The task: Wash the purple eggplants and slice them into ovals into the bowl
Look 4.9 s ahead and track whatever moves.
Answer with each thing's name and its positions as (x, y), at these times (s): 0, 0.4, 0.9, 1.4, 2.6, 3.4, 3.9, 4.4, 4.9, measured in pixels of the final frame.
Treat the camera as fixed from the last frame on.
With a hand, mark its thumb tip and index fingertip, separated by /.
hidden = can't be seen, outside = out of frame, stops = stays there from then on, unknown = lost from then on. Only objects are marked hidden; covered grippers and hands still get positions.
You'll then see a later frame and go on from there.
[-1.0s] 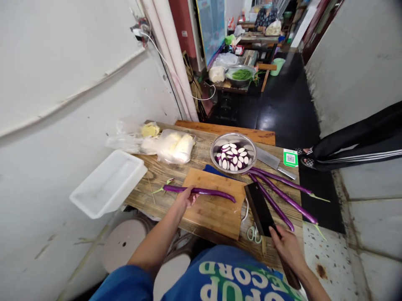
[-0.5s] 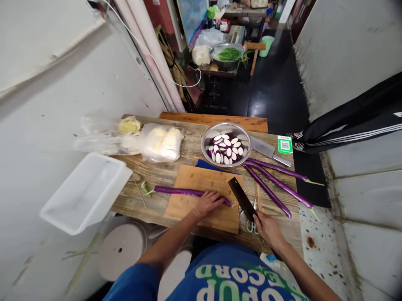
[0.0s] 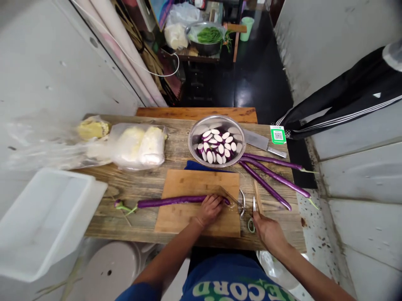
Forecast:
long purple eggplant: (182, 200) (179, 200) (181, 199) (180, 200) (179, 198) (175, 200) stops
dark-bladed cleaver: (231, 199) (231, 206) (233, 212) (233, 211) (230, 207) (226, 208) (225, 208) (226, 208) (222, 202)
left hand: (220, 207)/(227, 204) (219, 207)/(225, 207) (219, 208)/(220, 205) (219, 208)/(221, 207) (217, 207)/(222, 205) (207, 206)/(212, 205) (208, 205)/(212, 204) stops
right hand: (257, 220)/(254, 219) (260, 237)/(250, 225) (259, 243)/(252, 239) (256, 236)/(252, 235) (253, 228)/(247, 224) (253, 229)/(246, 226) (251, 226)/(245, 224) (250, 224)/(243, 220) (243, 217)/(238, 214)

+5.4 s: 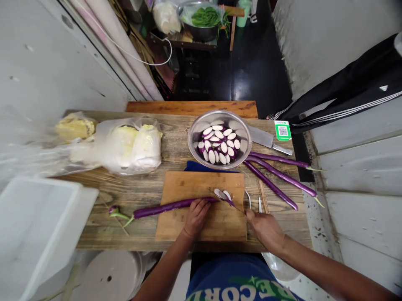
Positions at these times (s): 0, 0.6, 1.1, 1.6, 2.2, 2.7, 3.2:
dark-bladed cleaver: (229, 202) (225, 211) (222, 202) (224, 207) (220, 200) (227, 212) (219, 203)
right hand: (254, 223)/(248, 217) (256, 229)/(249, 227) (244, 218)/(239, 216) (251, 223)/(246, 221) (242, 213)/(243, 214) (257, 231)/(248, 226) (239, 217)/(240, 217)

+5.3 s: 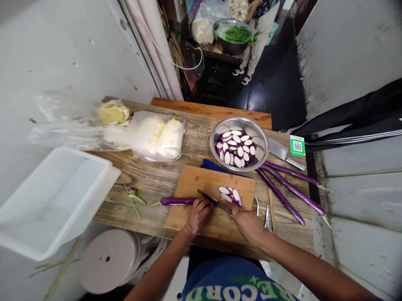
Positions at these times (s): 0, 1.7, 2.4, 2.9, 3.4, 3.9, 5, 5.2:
dark-bladed cleaver: (215, 201) hidden (231, 208) (234, 214) (235, 214) (232, 211) (224, 201) (222, 204)

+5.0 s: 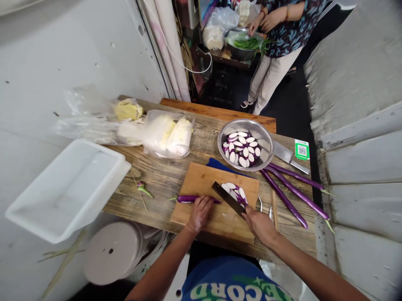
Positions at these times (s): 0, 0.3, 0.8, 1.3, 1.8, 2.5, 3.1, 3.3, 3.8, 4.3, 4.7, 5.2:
dark-bladed cleaver: (229, 199) (226, 201) (221, 202) (226, 202) (229, 202) (227, 204) (225, 206) (225, 207) (216, 200) (228, 205) (227, 207) (220, 202)
left hand: (210, 207)/(215, 201) (213, 208)/(219, 204) (214, 209)/(220, 206) (208, 207)/(213, 201) (216, 209)/(221, 206) (215, 210)/(221, 207) (211, 211)/(216, 206) (211, 211)/(216, 206) (205, 210)/(209, 201) (209, 211)/(214, 202) stops

